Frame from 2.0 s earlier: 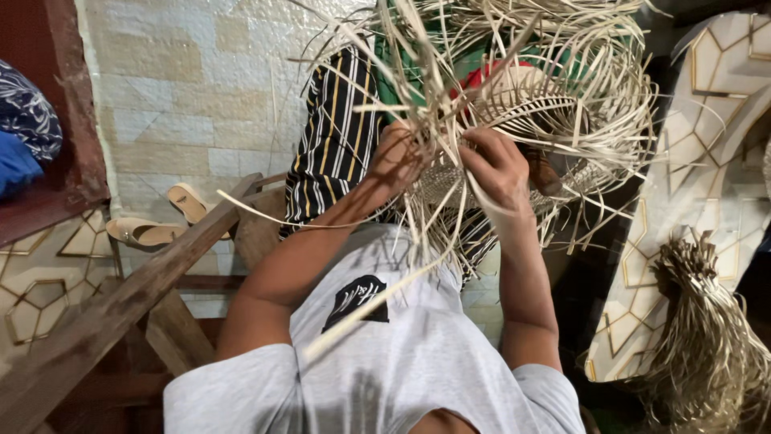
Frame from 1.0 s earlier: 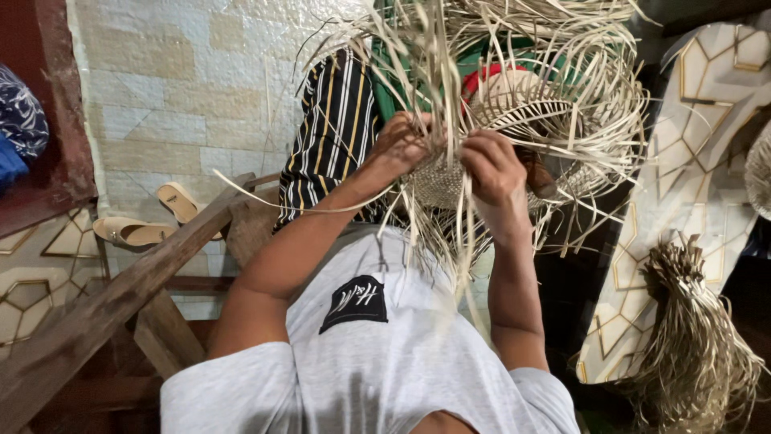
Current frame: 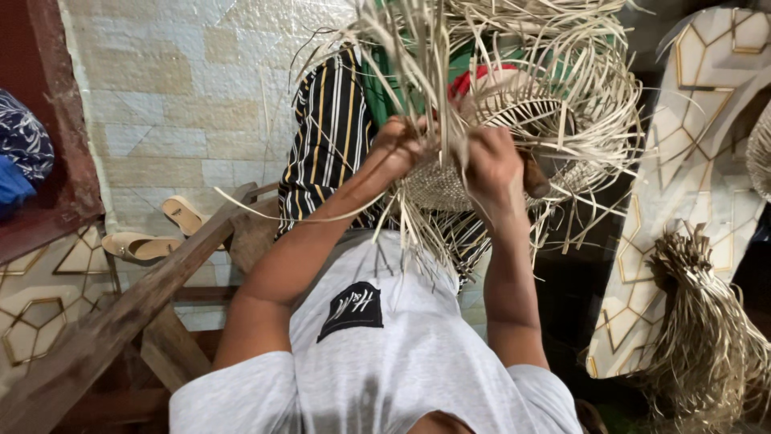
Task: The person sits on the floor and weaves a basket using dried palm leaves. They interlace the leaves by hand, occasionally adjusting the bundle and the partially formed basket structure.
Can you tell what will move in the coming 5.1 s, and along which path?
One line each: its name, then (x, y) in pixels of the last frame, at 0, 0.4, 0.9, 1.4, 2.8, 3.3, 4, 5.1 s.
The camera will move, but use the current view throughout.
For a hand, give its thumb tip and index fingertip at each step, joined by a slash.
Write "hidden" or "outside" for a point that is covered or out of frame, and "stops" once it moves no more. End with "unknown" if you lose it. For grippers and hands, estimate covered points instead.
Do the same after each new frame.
partly woven palm-leaf basket: (506, 145) (507, 145) (500, 147) (498, 145) (482, 150) (488, 149) (499, 150) (497, 145)
left hand: (423, 128)/(440, 112) (420, 134)/(430, 131) (417, 110)/(427, 115) (422, 111)/(422, 105) (452, 125)/(453, 123) (452, 125)/(455, 122) (438, 118)/(441, 128) (451, 139)/(438, 138)
right hand: (452, 148)/(461, 155) (456, 134)/(465, 120) (457, 115)/(455, 121) (457, 126)/(464, 123) (463, 96)/(474, 87) (461, 98)/(472, 86) (456, 130)/(464, 128) (457, 126)/(464, 124)

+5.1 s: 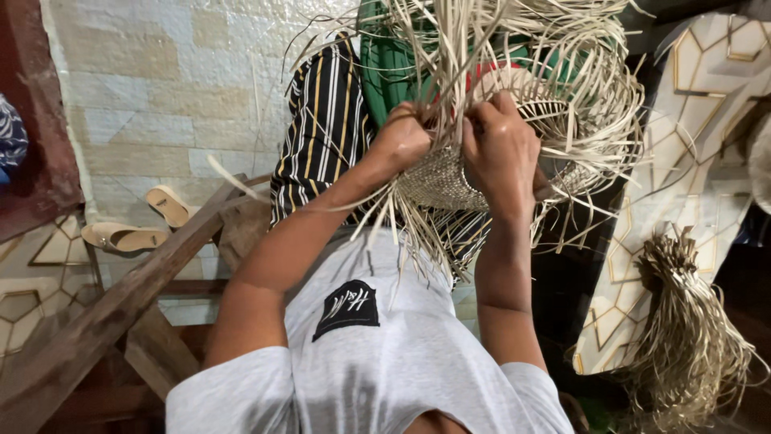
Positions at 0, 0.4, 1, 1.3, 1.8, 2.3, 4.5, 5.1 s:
left hand: (454, 139)/(441, 137) (450, 135)/(439, 138) (448, 130)/(437, 143) (450, 115)/(443, 121) (432, 112)/(425, 115) (451, 135)/(443, 144) (430, 98)/(431, 100) (457, 128)/(452, 136)
right hand: (462, 126)/(469, 124) (464, 133)/(463, 124) (465, 163)/(460, 160) (465, 140)/(467, 135) (464, 130)/(475, 122) (465, 146)/(464, 144) (480, 114)/(488, 119) (493, 139)/(501, 145)

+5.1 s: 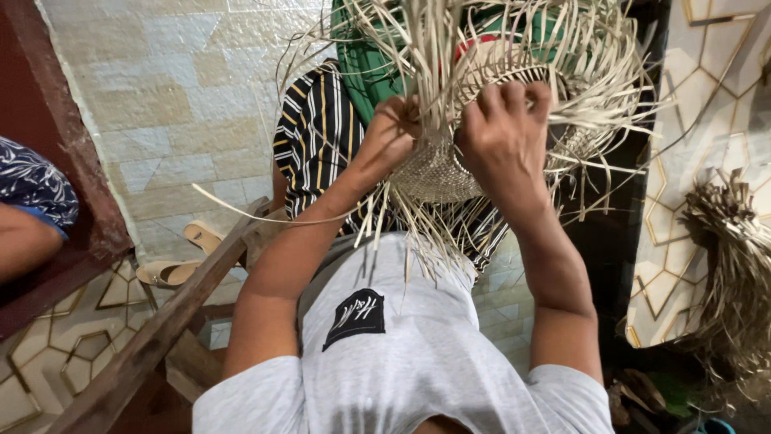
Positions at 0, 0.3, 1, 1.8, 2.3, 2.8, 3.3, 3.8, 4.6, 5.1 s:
left hand: (434, 117)/(432, 125) (436, 118)/(435, 122) (429, 134)/(435, 131) (406, 106)/(407, 110) (403, 92)/(411, 102) (444, 114)/(440, 119) (447, 108)/(445, 114) (426, 118)/(436, 126) (439, 134)/(426, 135) (422, 118)/(414, 116)
right hand: (469, 120)/(477, 125) (452, 156)/(451, 154) (456, 124)/(451, 120) (451, 57)/(450, 82) (443, 62)/(451, 93) (461, 136)/(463, 144) (461, 160)/(451, 137) (450, 170)/(445, 145) (444, 145)/(453, 131) (441, 201)/(431, 206)

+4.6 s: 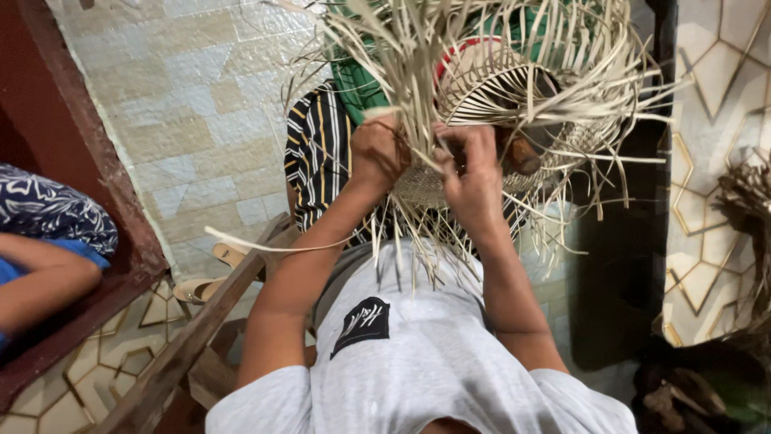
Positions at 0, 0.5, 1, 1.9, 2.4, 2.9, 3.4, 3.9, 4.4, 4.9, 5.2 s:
partly woven palm-leaf basket: (489, 127) (480, 137) (465, 145) (463, 153) (468, 149) (473, 147) (482, 142) (487, 144) (515, 147) (524, 144) (523, 147)
left hand: (433, 139)/(421, 141) (412, 126)/(407, 124) (394, 135)/(403, 164) (359, 167)/(364, 172) (381, 178)/(377, 163) (378, 171)/(379, 173) (388, 184)/(384, 181) (393, 172)/(396, 181) (401, 148)/(397, 148) (463, 138)/(433, 144) (467, 141)/(441, 140)
right hand: (436, 151)/(443, 136) (441, 206)/(430, 212) (451, 189)/(443, 163) (417, 207)/(415, 202) (363, 166)/(362, 166) (391, 195)/(388, 200) (414, 222)/(416, 219) (485, 285)/(480, 266) (528, 241)/(528, 242) (453, 182)/(460, 199) (451, 174)/(457, 175)

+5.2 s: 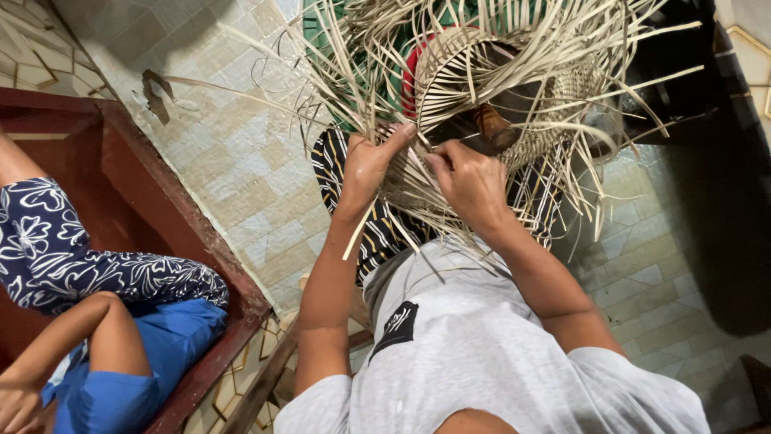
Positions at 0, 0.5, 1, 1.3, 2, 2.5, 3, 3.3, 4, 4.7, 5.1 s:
left hand: (425, 127)/(411, 134) (420, 123)/(412, 136) (426, 119)/(406, 126) (409, 131)/(390, 134) (389, 135)/(373, 133) (388, 136)/(368, 135) (571, 252)/(578, 231) (583, 230)/(577, 231) (565, 227)/(562, 234) (576, 293)/(584, 286) (338, 300)/(345, 294)
right hand: (428, 160)/(436, 160) (425, 161)/(432, 158) (466, 177)/(467, 183) (553, 219)/(551, 227) (581, 219)/(572, 223) (603, 211)/(595, 211) (598, 236)/(597, 241) (601, 230)/(596, 227) (574, 212)/(578, 225) (627, 190)/(631, 161) (536, 168)/(515, 182)

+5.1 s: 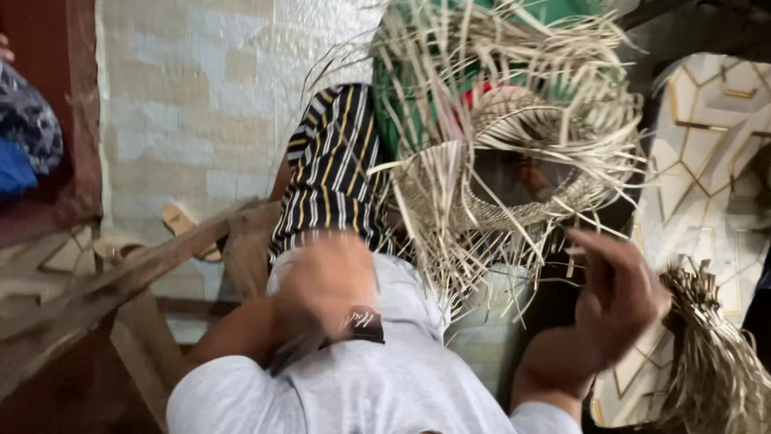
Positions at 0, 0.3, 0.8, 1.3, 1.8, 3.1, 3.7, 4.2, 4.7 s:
left hand: (324, 251)/(330, 249) (373, 173)/(374, 161) (397, 175)/(396, 162) (387, 168)/(391, 168) (352, 176)/(356, 175) (391, 172)/(395, 165) stops
right hand: (595, 237)/(580, 238) (450, 151)/(439, 148) (427, 169)/(413, 170) (400, 192)/(398, 186) (409, 175)/(416, 173) (404, 166)/(413, 164) (515, 140)/(517, 154) unknown

